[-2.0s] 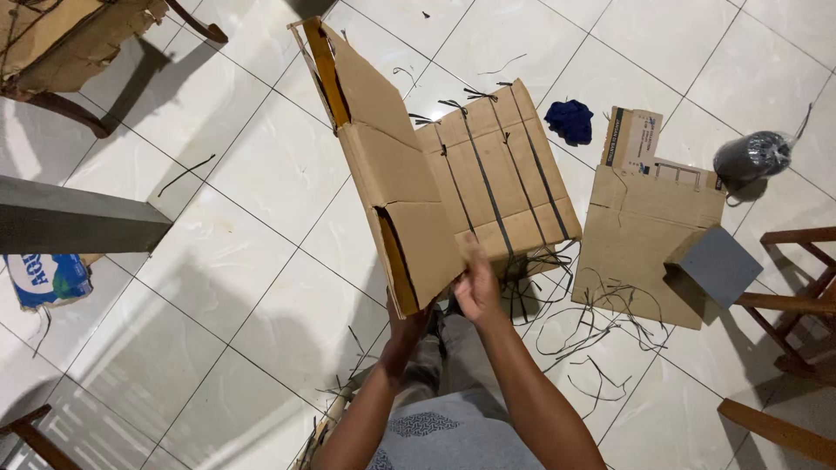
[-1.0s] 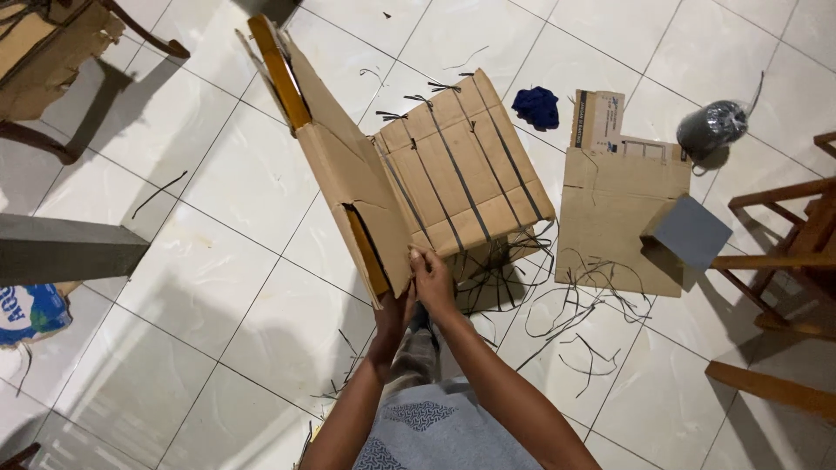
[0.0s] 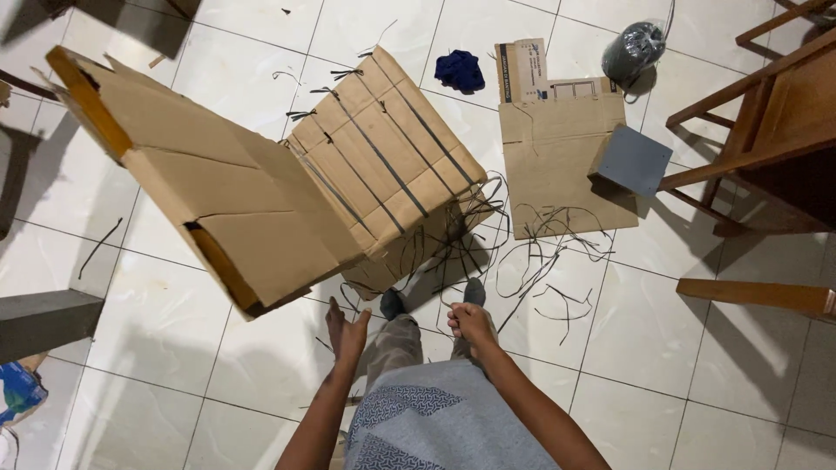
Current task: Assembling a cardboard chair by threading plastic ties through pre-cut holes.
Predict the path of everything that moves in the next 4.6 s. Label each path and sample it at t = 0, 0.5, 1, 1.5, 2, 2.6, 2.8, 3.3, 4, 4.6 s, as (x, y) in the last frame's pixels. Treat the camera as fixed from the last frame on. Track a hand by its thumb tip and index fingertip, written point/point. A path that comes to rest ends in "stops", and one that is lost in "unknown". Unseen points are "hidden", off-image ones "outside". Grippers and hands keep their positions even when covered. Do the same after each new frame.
tangled bunch of black plastic ties: (447, 235) (447, 235) (447, 235) (447, 235) (447, 235) (461, 229) (464, 227) (486, 233) (502, 194) (499, 192)
left hand: (370, 310)/(332, 299) (440, 326)/(422, 314) (458, 333)/(446, 321) (430, 323)/(418, 316) (463, 294)/(453, 287) (436, 258)/(430, 258) (453, 257)/(442, 248) (422, 248)/(412, 241) (431, 248)/(430, 254) (444, 229)/(441, 231)
right hand: (456, 308)/(452, 307) (522, 295)/(517, 294) (523, 282)/(515, 284) (508, 267)/(506, 277) (491, 239)/(488, 245) (465, 218)/(465, 208) (452, 219)/(439, 216) (491, 215)/(493, 215) (483, 198)/(483, 191) (444, 217)/(437, 222)

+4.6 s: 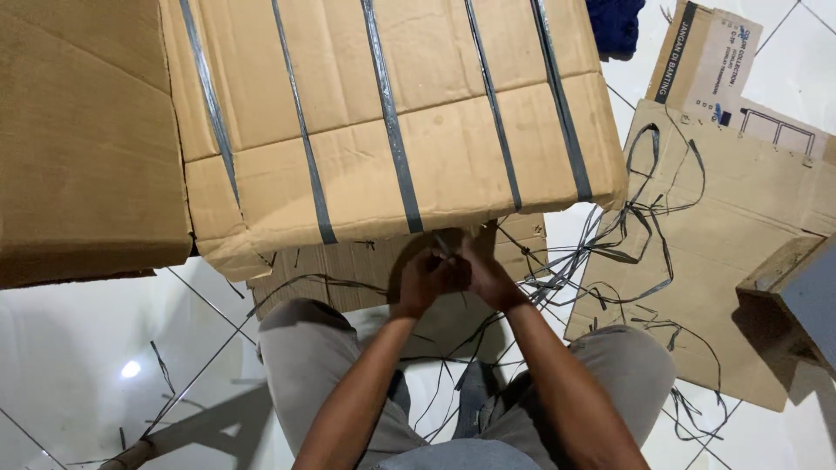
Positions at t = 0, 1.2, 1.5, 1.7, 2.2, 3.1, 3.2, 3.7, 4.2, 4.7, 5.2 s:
black plastic tie: (447, 255) (585, 403) outside outside hidden hidden hidden hidden hidden hidden hidden
left hand: (451, 261)/(445, 262) (91, 448)/(104, 462) outside outside unknown
right hand: (464, 239)/(447, 241) outside unknown

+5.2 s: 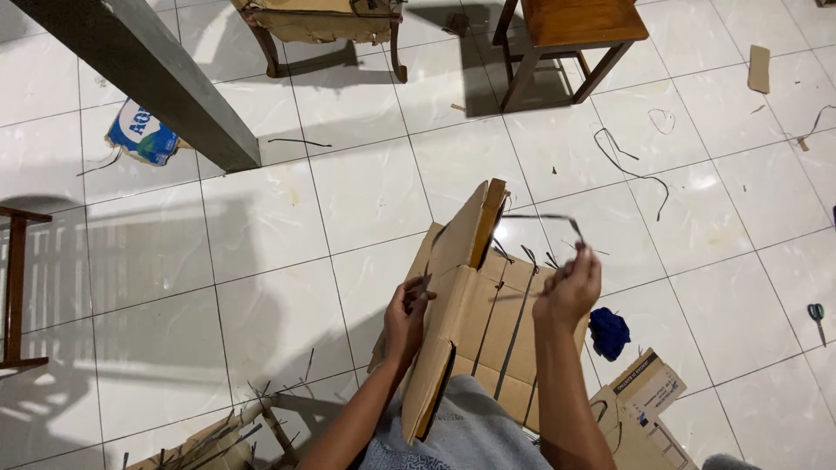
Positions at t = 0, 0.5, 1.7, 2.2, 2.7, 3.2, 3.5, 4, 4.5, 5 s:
black plastic tie: (529, 217) (481, 310) (470, 316) (463, 339) (459, 356) (435, 392) (408, 419) (390, 428) (394, 425) (407, 420)
left hand: (426, 293)/(424, 279) (417, 334)/(424, 326) (414, 326)/(426, 326) (400, 373)/(405, 364) (397, 392)/(406, 388) (386, 420)/(390, 411) (386, 423)/(389, 417) (388, 417)/(389, 416) (394, 424)/(394, 424) (374, 402)/(374, 409)
right hand: (593, 249)/(582, 245) (483, 365)/(474, 355) (468, 365)/(453, 353) (462, 388)/(447, 372) (456, 406)/(444, 393) (433, 438)/(424, 417) (407, 451)/(403, 429) (390, 463)/(383, 443) (381, 466)/(380, 455) outside/(402, 457)

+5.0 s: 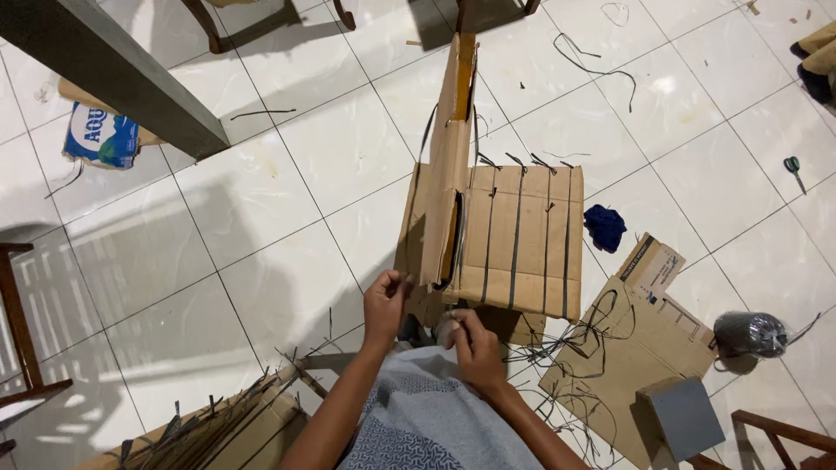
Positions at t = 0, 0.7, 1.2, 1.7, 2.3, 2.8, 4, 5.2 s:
black plastic tie: (444, 285) (437, 300) (434, 301) (434, 220) (435, 214) (436, 217) (444, 276) (440, 294)
left hand: (410, 279)/(411, 286) (429, 302)/(436, 301) (427, 297)/(428, 297) (432, 302)/(430, 303) (433, 302)/(430, 303) (437, 304)/(434, 307) (443, 287)/(438, 297) (441, 305)/(445, 304)
right hand: (457, 327)/(448, 315) (444, 330)/(443, 324) (479, 240)/(474, 239) (464, 169)/(460, 168) (473, 90)/(470, 106) (477, 78)/(469, 85) (466, 246)/(462, 251) (443, 331)/(440, 315)

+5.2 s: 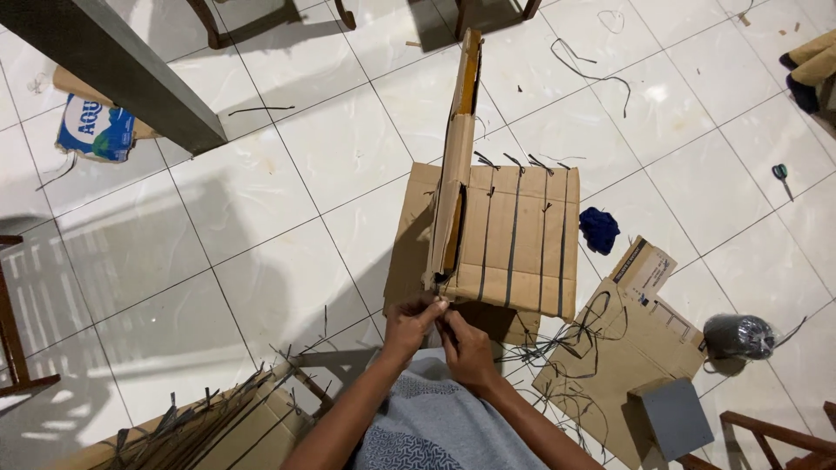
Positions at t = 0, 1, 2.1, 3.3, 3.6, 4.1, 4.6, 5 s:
left hand: (442, 306)/(445, 306) (444, 312)/(442, 308) (444, 309)/(442, 306) (423, 292)/(441, 296) (436, 289)/(453, 311) (444, 312)/(448, 302) (442, 309)/(440, 309) (418, 311)/(424, 298)
right hand: (443, 332)/(440, 316) (446, 303)/(451, 303) (457, 312)/(447, 300) (455, 304)/(447, 308) (454, 303)/(452, 314) (456, 315)/(449, 313) (454, 318)/(450, 313) (458, 307)/(457, 305)

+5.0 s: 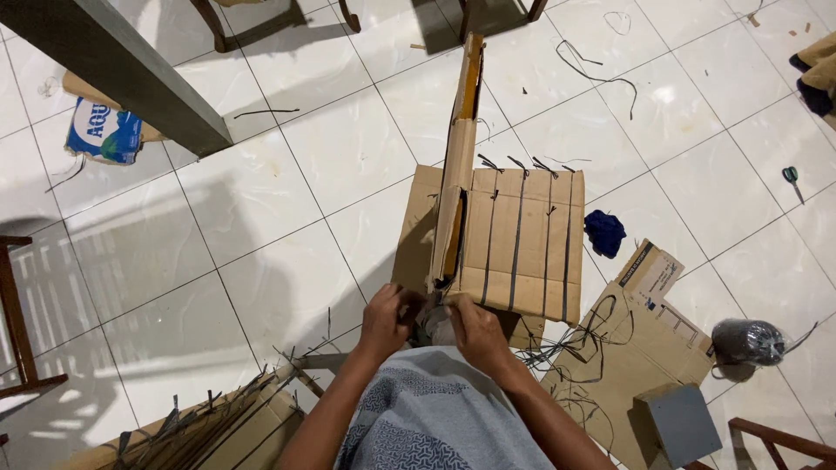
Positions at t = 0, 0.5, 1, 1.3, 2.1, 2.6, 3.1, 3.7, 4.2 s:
black plastic tie: (434, 295) (438, 280) (437, 281) (440, 277) (438, 280) (440, 286) (446, 285) (454, 296) (450, 292)
left hand: (409, 313)/(416, 300) (395, 277)/(402, 274) (409, 290)/(408, 292) (434, 301)/(436, 298) (416, 282)/(423, 287) (406, 274)/(409, 280) (440, 299)/(440, 304) (466, 305)/(465, 306) (454, 312)/(460, 314)
right hand: (448, 309)/(448, 307) (473, 284)/(474, 284) (478, 277)/(473, 280) (470, 262)/(465, 268) (466, 267)/(466, 270) (466, 295)/(460, 311) (470, 299)/(459, 308) (466, 310)/(461, 312) (451, 297)/(451, 292)

